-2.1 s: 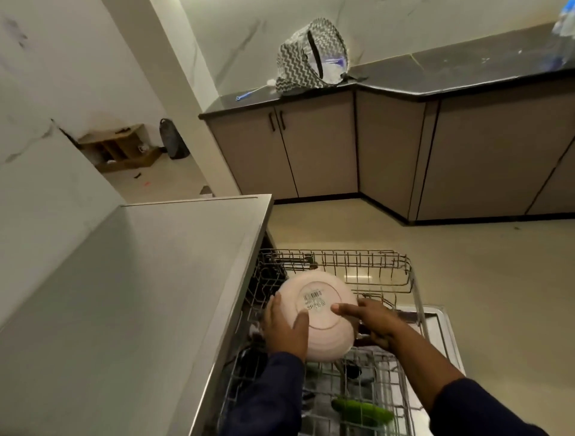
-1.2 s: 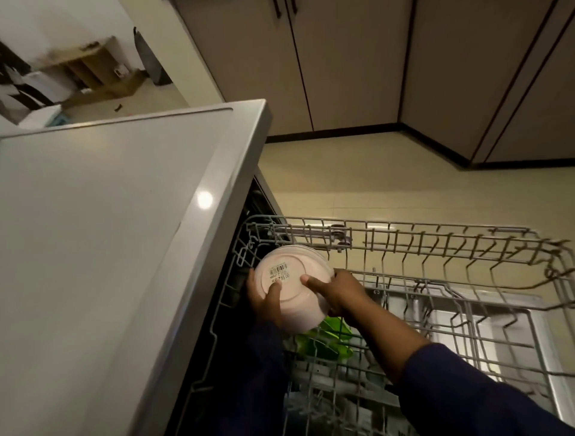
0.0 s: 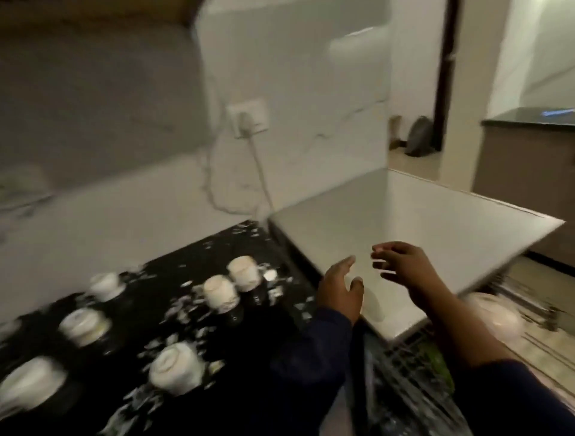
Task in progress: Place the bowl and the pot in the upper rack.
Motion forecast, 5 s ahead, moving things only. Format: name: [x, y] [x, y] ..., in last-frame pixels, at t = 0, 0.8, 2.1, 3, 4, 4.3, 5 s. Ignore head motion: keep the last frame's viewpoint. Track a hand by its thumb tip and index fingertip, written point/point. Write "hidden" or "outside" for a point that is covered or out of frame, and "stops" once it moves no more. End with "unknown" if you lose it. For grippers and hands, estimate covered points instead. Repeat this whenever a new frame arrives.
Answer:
blue pot with black handle: hidden outside outside [278, 307] outside outside [549, 369]
left hand: [356, 281]/[352, 258] outside outside [234, 310]/[236, 291] outside [555, 340]/[562, 336] [536, 351]/[546, 347]
right hand: [376, 253]/[370, 251] outside outside [335, 372]/[336, 395] outside outside outside

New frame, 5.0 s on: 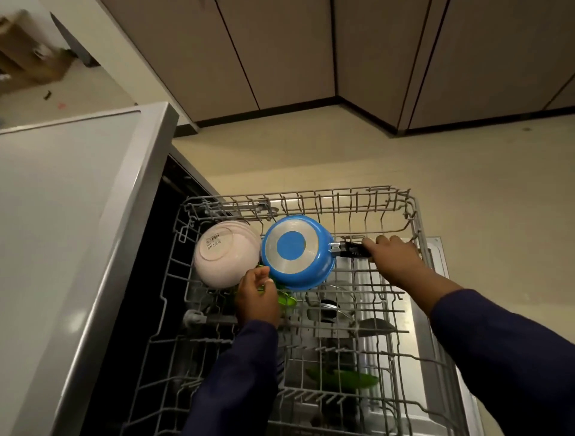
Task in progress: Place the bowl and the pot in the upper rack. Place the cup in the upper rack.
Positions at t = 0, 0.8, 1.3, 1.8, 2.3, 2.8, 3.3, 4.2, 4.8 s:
white teacup: hidden hidden hidden hidden hidden hidden outside [203, 340] [211, 346]
left hand: [268, 283]/[270, 271] [219, 362]/[222, 334] unknown
right hand: [376, 251]/[366, 238] [358, 305]/[350, 271] outside/[75, 416] unknown

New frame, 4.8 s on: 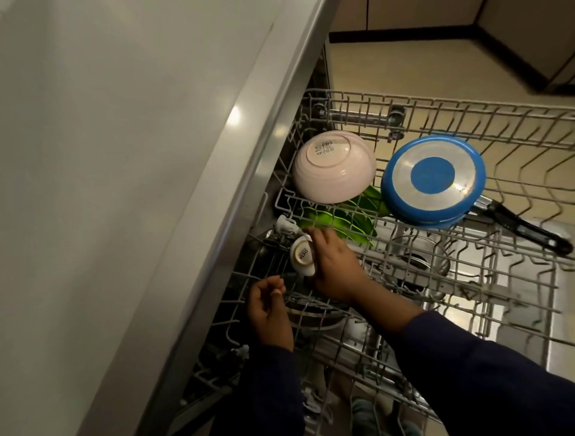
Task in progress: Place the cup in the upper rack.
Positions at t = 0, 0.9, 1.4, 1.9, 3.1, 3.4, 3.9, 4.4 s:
left hand: [274, 289]/[278, 279] [271, 284]/[272, 274] [266, 288]/[267, 278] [272, 320]/[275, 287] unknown
right hand: [301, 275]/[303, 225] [306, 278]/[303, 232] [323, 284]/[318, 231] [307, 224]/[298, 223] outside outside unknown

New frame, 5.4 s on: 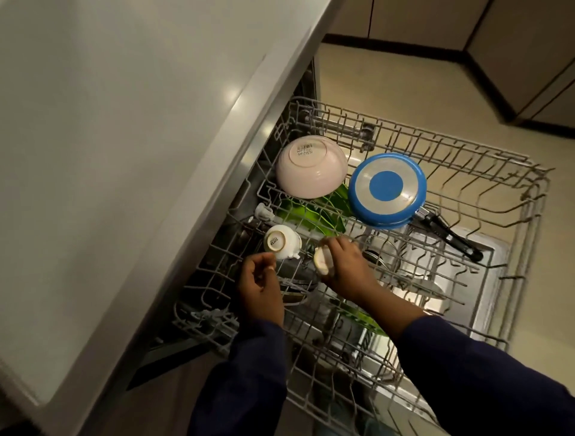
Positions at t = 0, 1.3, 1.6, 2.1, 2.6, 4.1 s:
white cup with patterned rim: outside outside outside outside outside [352, 231]
left hand: [267, 265]/[274, 255] [244, 258]/[248, 243] outside unknown
right hand: [318, 273]/[321, 239] [299, 239]/[307, 215] [109, 237]/[121, 212] outside outside [330, 264]/[363, 197]

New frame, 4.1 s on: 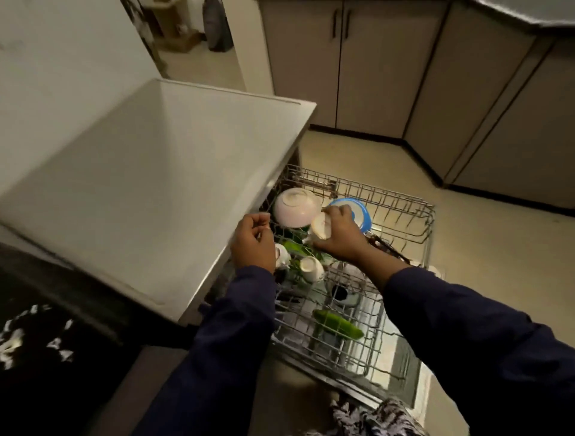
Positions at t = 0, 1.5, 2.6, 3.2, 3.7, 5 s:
white cup with patterned rim: [320, 227] [342, 283] hidden hidden hidden hidden
wide white teacup: outside outside outside outside outside [183, 261]
left hand: [261, 227]/[264, 216] [301, 260]/[304, 252] outside unknown
right hand: [309, 240]/[324, 210] [341, 298]/[342, 263] outside outside outside [167, 292]/[179, 232]

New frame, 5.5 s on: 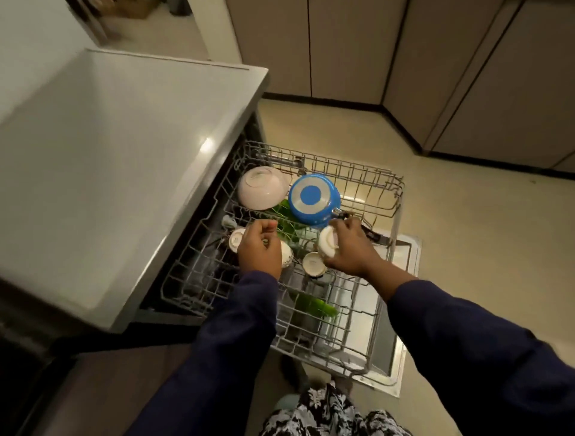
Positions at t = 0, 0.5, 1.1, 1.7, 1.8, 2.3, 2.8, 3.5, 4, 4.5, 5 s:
wide white teacup: [329, 241] [344, 272] [344, 276] [344, 275] [343, 275] hidden hidden hidden hidden hidden hidden
left hand: [269, 234]/[273, 225] [297, 245]/[300, 241] [296, 253]/[300, 248] [285, 251]/[289, 246] [281, 250]/[285, 245] [139, 234]/[148, 219] outside unknown
right hand: [320, 259]/[330, 221] [343, 283]/[344, 255] [338, 291]/[344, 257] [337, 288]/[345, 254] [335, 284]/[343, 251] [239, 207]/[242, 199] outside outside outside outside outside

